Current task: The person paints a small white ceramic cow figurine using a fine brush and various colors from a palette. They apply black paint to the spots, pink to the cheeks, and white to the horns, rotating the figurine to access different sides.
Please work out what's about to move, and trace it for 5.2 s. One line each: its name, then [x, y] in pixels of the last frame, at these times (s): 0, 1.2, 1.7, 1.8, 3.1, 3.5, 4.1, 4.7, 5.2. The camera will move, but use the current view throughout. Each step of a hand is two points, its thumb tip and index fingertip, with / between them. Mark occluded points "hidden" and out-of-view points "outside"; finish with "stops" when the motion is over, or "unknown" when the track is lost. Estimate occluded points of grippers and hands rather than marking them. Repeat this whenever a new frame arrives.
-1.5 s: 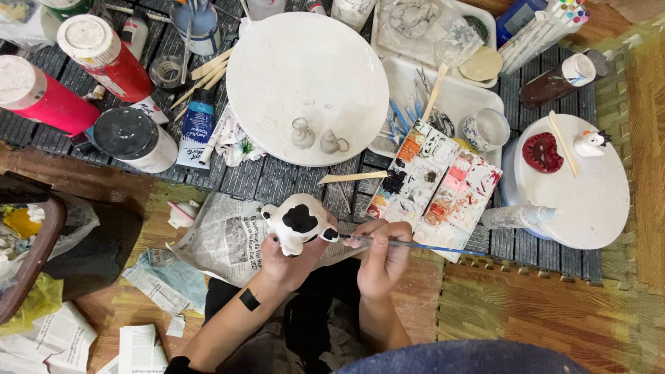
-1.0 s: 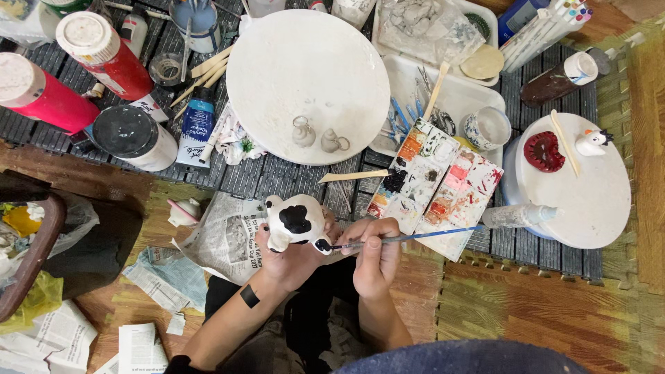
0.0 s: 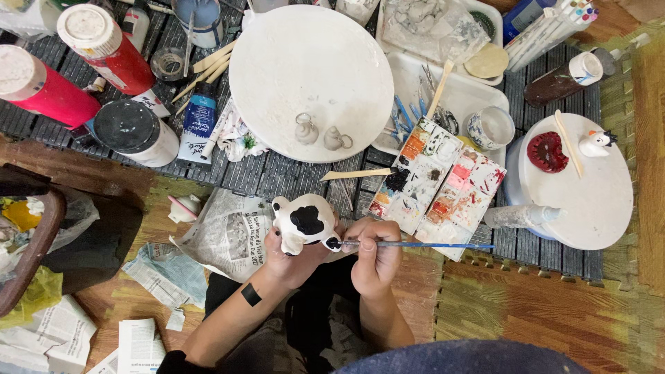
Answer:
black and white cow figurine: [306, 222] [256, 167] [240, 136] [242, 138] [259, 197] [274, 194] [255, 229] [290, 252] [299, 248]
fine blue paintbrush: [416, 244] [410, 234] [400, 231] [400, 231] [393, 230] [401, 246] [400, 254] [398, 258] [378, 296]
left hand: [270, 228]/[325, 211] [232, 168]/[255, 191] [257, 150]/[242, 133] [258, 152]/[242, 130] [274, 223]/[240, 183] [233, 200]/[296, 196] [286, 217]/[285, 228] [290, 228]/[308, 239] [293, 239]/[318, 234]
right hand: [365, 238]/[365, 235] [379, 211]/[379, 208] [367, 211]/[367, 210] [366, 211]/[367, 210] [368, 213]/[370, 211] [370, 217]/[375, 213] [371, 228]/[377, 225] [376, 254]/[374, 246] [364, 281]/[355, 269]

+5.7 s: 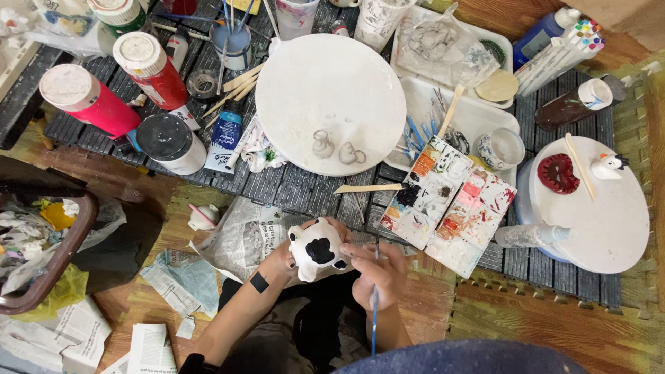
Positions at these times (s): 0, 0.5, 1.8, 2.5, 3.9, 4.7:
black and white cow figurine: [316, 248] [320, 250] [323, 243] [326, 242] [326, 244] [314, 211]
fine blue paintbrush: [375, 298] [388, 283] [386, 274] [386, 275] [379, 278] [409, 263]
left hand: [308, 253]/[338, 237] [307, 267]/[343, 236] [306, 261]/[340, 225] [310, 261]/[341, 225] [312, 262]/[340, 230] [292, 215]/[326, 209]
right hand: [365, 271]/[361, 260] [345, 252]/[367, 253] [353, 252]/[380, 252] [350, 250]/[379, 252] [349, 247]/[372, 250] [392, 228]/[403, 231]

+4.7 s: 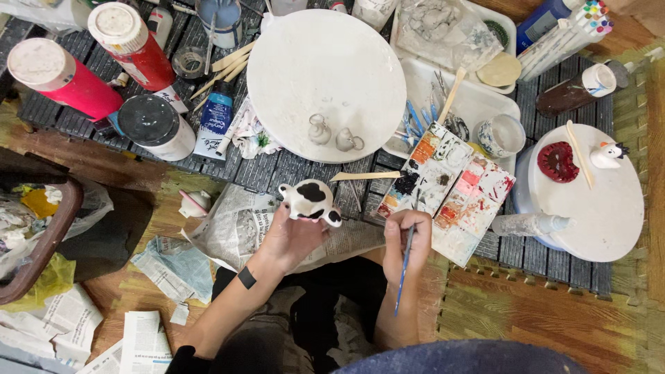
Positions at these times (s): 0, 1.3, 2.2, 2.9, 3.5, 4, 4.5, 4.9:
black and white cow figurine: [310, 201] [296, 198] [300, 222] [304, 222] [305, 222] [305, 222] [305, 221] [304, 212]
fine blue paintbrush: [406, 255] [391, 264] [398, 251] [401, 245] [400, 243] [400, 243] [401, 242] [424, 228]
left hand: [286, 205]/[322, 197] [324, 211]/[291, 177] [327, 240]/[288, 202] [326, 239]/[290, 206] [327, 241]/[292, 207] [328, 238]/[292, 208] [328, 240]/[292, 206] [325, 238]/[291, 188]
right hand: [391, 218]/[401, 222] [381, 227]/[380, 215] [372, 255]/[359, 254] [362, 248]/[363, 242] [358, 245]/[360, 240] [357, 245]/[360, 239] [360, 243]/[361, 238] [411, 226]/[405, 223]

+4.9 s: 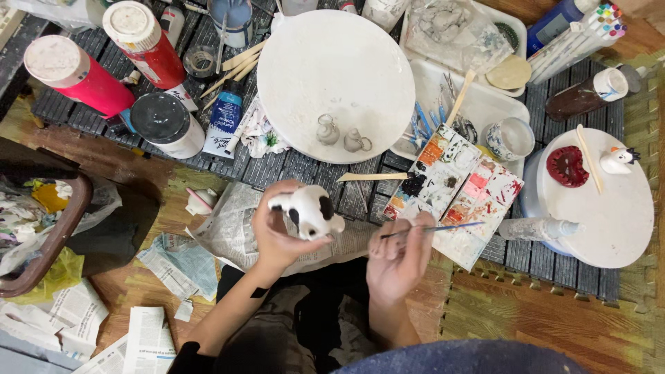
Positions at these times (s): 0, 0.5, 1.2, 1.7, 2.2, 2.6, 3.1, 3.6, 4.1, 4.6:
black and white cow figurine: [310, 212] [287, 154] [275, 105] [282, 110] [291, 109] [387, 129] stops
fine blue paintbrush: [430, 230] [438, 220] [420, 210] [415, 210] [412, 210] [402, 206] [358, 167] [416, 189] stops
left hand: [330, 238]/[297, 188] [293, 161]/[267, 135] [282, 104]/[251, 92] [289, 101]/[248, 93] [299, 101]/[255, 79] [255, 120]/[246, 112] [310, 183]/[305, 156] [331, 195]/[336, 171] [348, 202]/[356, 174] [355, 205]/[363, 175]
right hand: [417, 228]/[411, 224] [414, 212]/[413, 204] [390, 204]/[387, 198] [387, 204]/[384, 200] [385, 204]/[380, 201] [378, 200]/[375, 194] [344, 162]/[344, 156] [397, 172]/[402, 165] [398, 175]/[400, 172] [398, 176]/[401, 172]

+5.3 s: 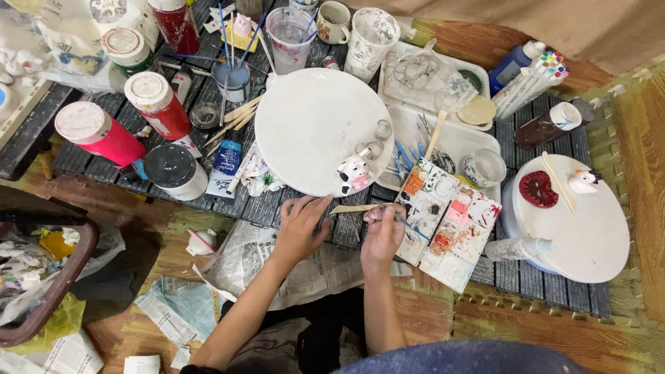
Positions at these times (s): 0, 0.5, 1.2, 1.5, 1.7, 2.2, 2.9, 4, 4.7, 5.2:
fine blue paintbrush: [403, 221] [394, 226] [397, 228] [391, 227] [394, 226] [404, 211] [407, 203] stops
left hand: [325, 222]/[329, 195] [327, 220]/[333, 198] [336, 212]/[342, 195] stops
right hand: [391, 208]/[386, 208] [375, 210]/[378, 210] [385, 201]/[385, 204] [376, 200]/[384, 200] [380, 199]/[387, 199] [385, 191]/[393, 191] [386, 185]/[394, 183] stops

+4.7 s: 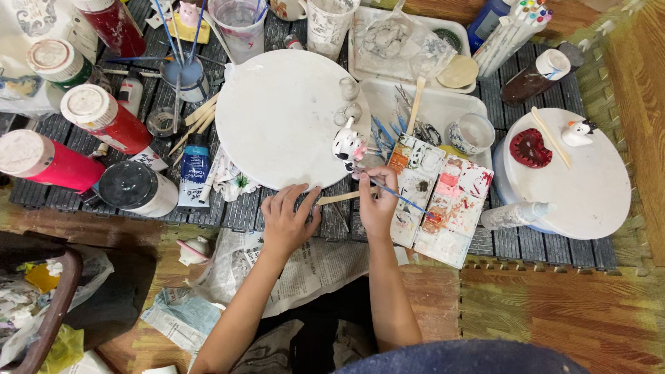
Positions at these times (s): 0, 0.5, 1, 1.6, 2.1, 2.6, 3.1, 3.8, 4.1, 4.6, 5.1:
fine blue paintbrush: [390, 191] [391, 189] [394, 188] [395, 189] [393, 189] [393, 189] [409, 197] [360, 187] [348, 189] [351, 198] [346, 204]
large white turntable: [293, 121] [293, 121] [293, 121] [293, 121] [293, 121] [293, 121] [292, 119] [283, 129] stops
left hand: [313, 206]/[317, 188] [313, 205]/[317, 187] [313, 205]/[316, 187] [312, 205]/[316, 187] [312, 205]/[316, 187] [311, 204]/[315, 187] [300, 203]/[295, 188] [247, 206]/[233, 182] [245, 207]/[232, 180] [248, 206]/[224, 177] [249, 205]/[228, 179]
right hand: [363, 175]/[369, 174] [362, 171]/[368, 170] [363, 170]/[369, 169] [366, 170]/[372, 170] [366, 169]/[372, 169] [366, 172]/[373, 172] [386, 180]/[391, 180] [332, 177]/[334, 176] [329, 180]/[331, 181] [337, 189]/[337, 191] [328, 191]/[328, 193]

